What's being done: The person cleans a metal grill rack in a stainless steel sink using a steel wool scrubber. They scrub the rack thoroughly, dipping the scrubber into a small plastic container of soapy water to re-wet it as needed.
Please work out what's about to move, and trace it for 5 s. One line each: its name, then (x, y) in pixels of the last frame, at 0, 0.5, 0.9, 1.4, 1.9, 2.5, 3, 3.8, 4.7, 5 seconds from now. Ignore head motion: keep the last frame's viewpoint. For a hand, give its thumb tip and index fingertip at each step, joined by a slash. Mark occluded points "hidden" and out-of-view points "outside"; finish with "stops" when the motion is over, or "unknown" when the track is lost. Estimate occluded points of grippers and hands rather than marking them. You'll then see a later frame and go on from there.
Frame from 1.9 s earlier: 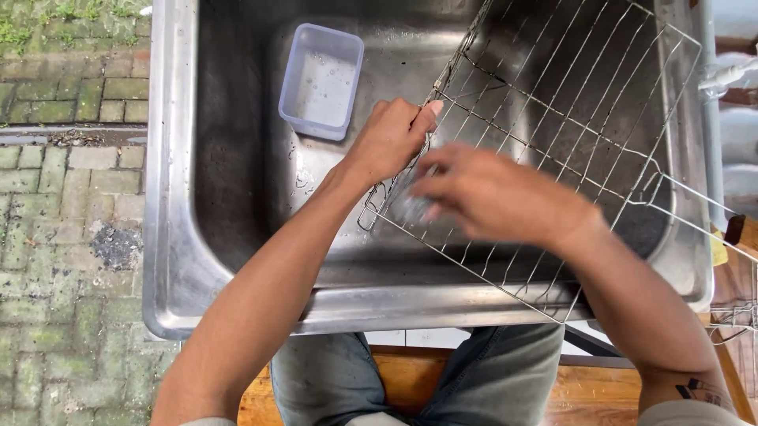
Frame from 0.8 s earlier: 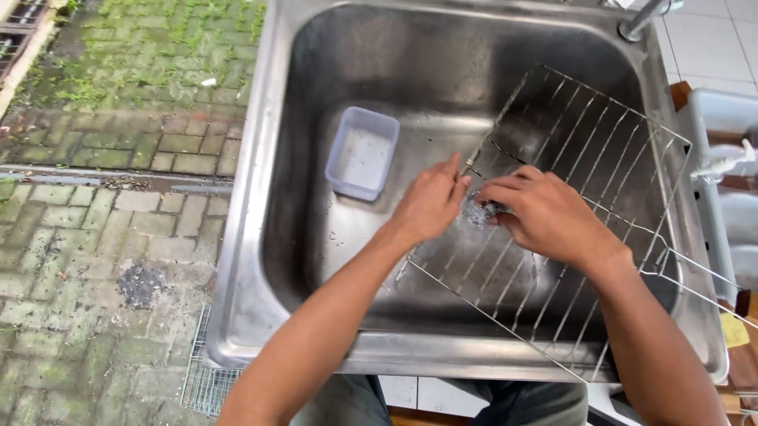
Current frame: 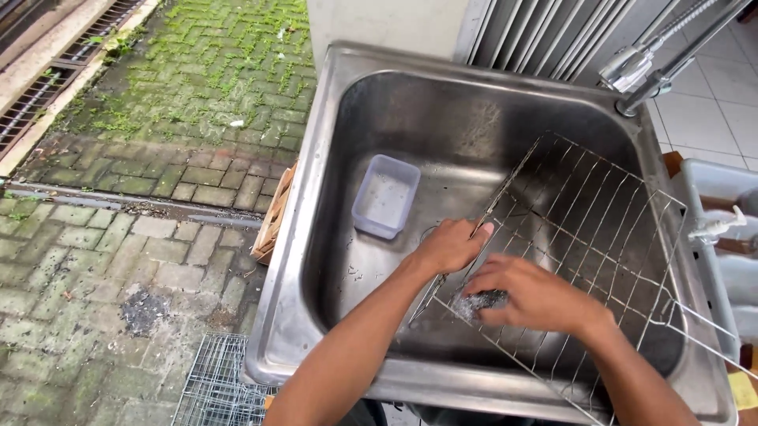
steel wool scrubber: (471, 304) (468, 302) (468, 298) (480, 276) (469, 301) (487, 285) (473, 294) (473, 291) (457, 287) (516, 255)
left hand: (490, 227)/(478, 246) (484, 233)/(471, 247) (484, 236)/(470, 254) (488, 238)/(474, 252) (486, 239)/(470, 253) (484, 242)/(472, 257) (469, 249)/(461, 254) (475, 247)/(467, 254) (468, 244)/(462, 248) (475, 246)/(467, 252)
right hand: (477, 317)/(473, 301) (469, 316)/(467, 301) (481, 306)/(481, 309) (505, 288)/(487, 277) (474, 307)/(474, 304) (496, 294)/(482, 285) (480, 308)/(471, 292) (478, 304)/(475, 294) (462, 290)/(463, 290) (523, 256)/(516, 255)

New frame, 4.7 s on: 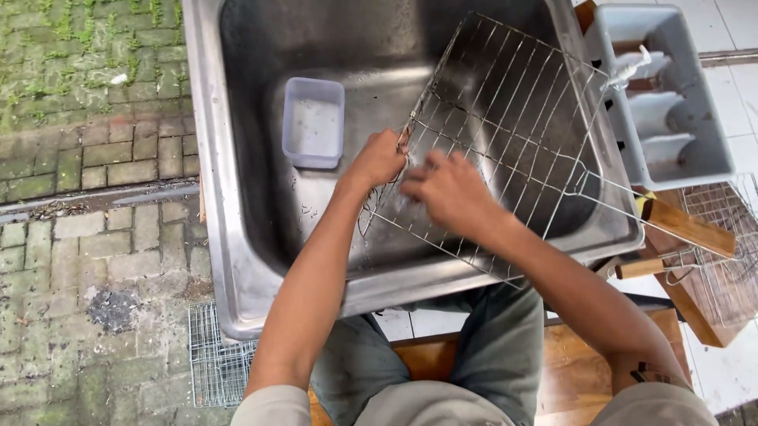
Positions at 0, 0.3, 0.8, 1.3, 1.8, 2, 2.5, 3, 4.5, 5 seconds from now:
metal wire grill rack with wooden handle: (497, 147) (502, 155) (496, 152) (507, 165) (506, 166) (508, 164) (505, 164) (503, 163) (513, 173) (509, 174)
steel wool scrubber: (404, 196) (449, 151) (446, 174) (451, 175) (455, 166) (450, 175) (458, 172) (437, 198) (448, 181) (446, 183)
left hand: (406, 151)/(401, 157) (412, 152)/(407, 159) (418, 148)/(413, 137) (431, 136)/(409, 145) (455, 151)/(423, 150) (444, 130)/(428, 164) (428, 135)/(425, 148) (425, 142)/(423, 159) (428, 151)/(420, 164) (428, 152)/(419, 164)
right hand: (409, 197)/(410, 197) (456, 150)/(449, 150) (448, 178)/(446, 172) (441, 195)/(445, 173) (444, 182)/(448, 172) (436, 195)/(442, 181) (446, 182)/(453, 159) (442, 205)/(440, 201) (449, 192)/(448, 182) (447, 185)/(447, 189)

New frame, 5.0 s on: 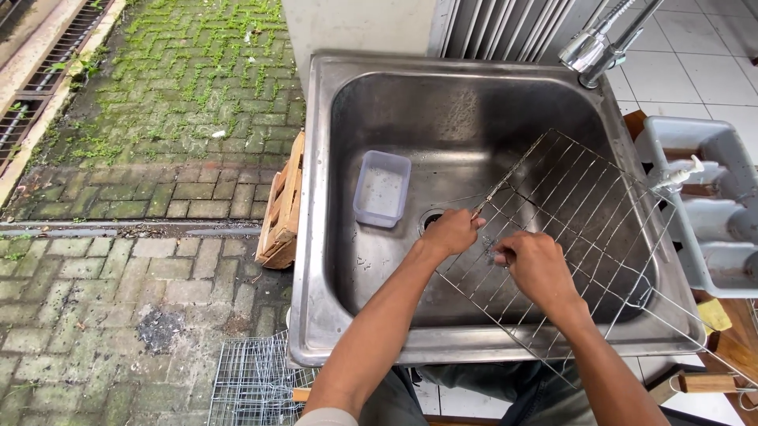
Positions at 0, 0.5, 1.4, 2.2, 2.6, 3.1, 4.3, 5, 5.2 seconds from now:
steel wool scrubber: (497, 253) (490, 268) (491, 256) (494, 277) (504, 253) (474, 282) (483, 285) (484, 269) (478, 272)
left hand: (483, 223)/(473, 234) (480, 226)/(472, 234) (484, 227)/(472, 238) (483, 226)/(470, 240) (478, 232)/(466, 238) (474, 233)/(463, 238) (471, 233)/(465, 238) (492, 206)/(471, 235) (506, 245)/(469, 232)
right hand: (499, 255)/(498, 259) (498, 267)/(493, 274) (504, 260)/(499, 267) (486, 277)/(488, 280) (505, 252)/(505, 258) (485, 295)/(468, 290) (495, 282)/(478, 284) (473, 290)/(471, 271) (467, 287)/(461, 278)

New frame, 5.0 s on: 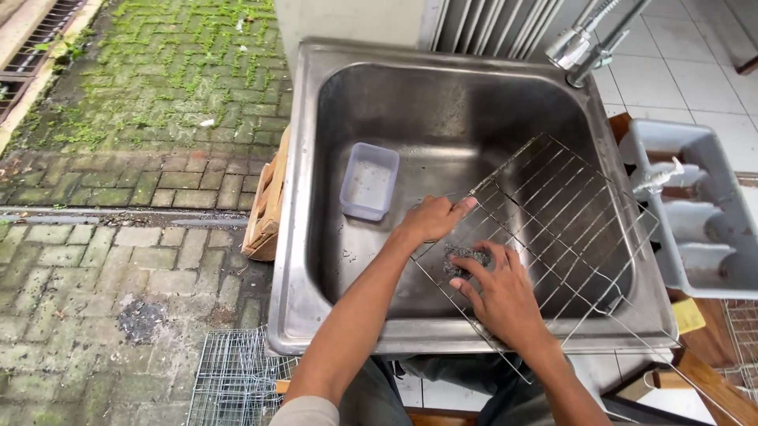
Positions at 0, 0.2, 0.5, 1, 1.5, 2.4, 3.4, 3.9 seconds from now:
steel wool scrubber: (464, 260) (458, 262) (453, 261) (465, 252) (452, 264) (450, 259) (449, 275) (458, 267)
left hand: (474, 198)/(453, 226) (486, 236)/(452, 224) (480, 242)/(454, 192) (470, 239)/(469, 213) stops
right hand: (453, 280)/(452, 262) (447, 277)/(442, 268) (443, 275)/(440, 260) (460, 267)/(483, 236) (469, 269)/(463, 263) (443, 278)/(451, 261) (467, 278)/(452, 272) (466, 270)/(462, 270)

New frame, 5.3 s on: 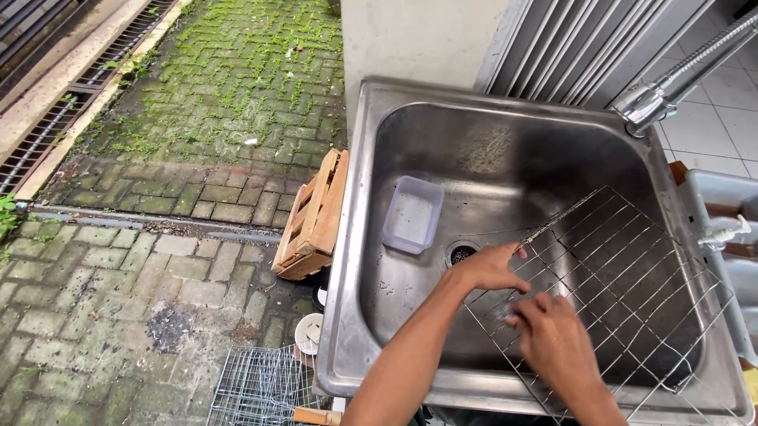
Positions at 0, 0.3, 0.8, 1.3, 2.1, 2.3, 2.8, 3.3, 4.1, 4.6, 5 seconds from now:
steel wool scrubber: (507, 312) (500, 319) (516, 310) (514, 301) (495, 324) (490, 322) (518, 305) (519, 301) (497, 323) (504, 319) (521, 302)
right hand: (511, 318)/(514, 310) (501, 327)/(505, 320) (513, 313)/(520, 311) (525, 305)/(523, 307) (501, 328)/(495, 321) (495, 331)/(492, 323) (521, 312)/(518, 308) (529, 302)/(528, 302) (503, 328)/(500, 322) (514, 321)/(507, 322) (534, 305)/(525, 306)

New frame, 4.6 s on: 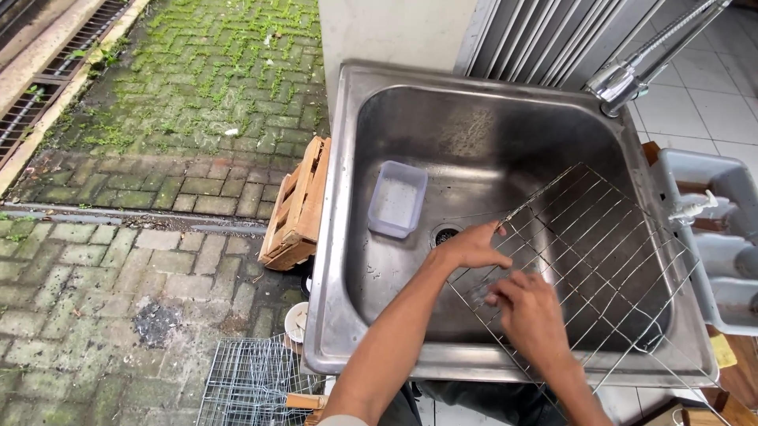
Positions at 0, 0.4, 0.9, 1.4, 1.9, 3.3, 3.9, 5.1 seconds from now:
steel wool scrubber: (487, 295) (503, 277) (498, 280) (507, 277) (541, 272) (523, 287) (510, 287) (487, 308)
left hand: (514, 271)/(502, 239) (519, 269)/(502, 239) (514, 269)/(502, 241) (515, 255)/(501, 241) (518, 258)/(501, 243) (499, 274)/(495, 242) stops
right hand: (496, 296)/(490, 297) (515, 279)/(507, 281) (504, 287)/(501, 291) (508, 279)/(511, 287) (546, 274)/(547, 273) (528, 295)/(521, 291) (514, 295)/(508, 297) (491, 314)/(493, 315)

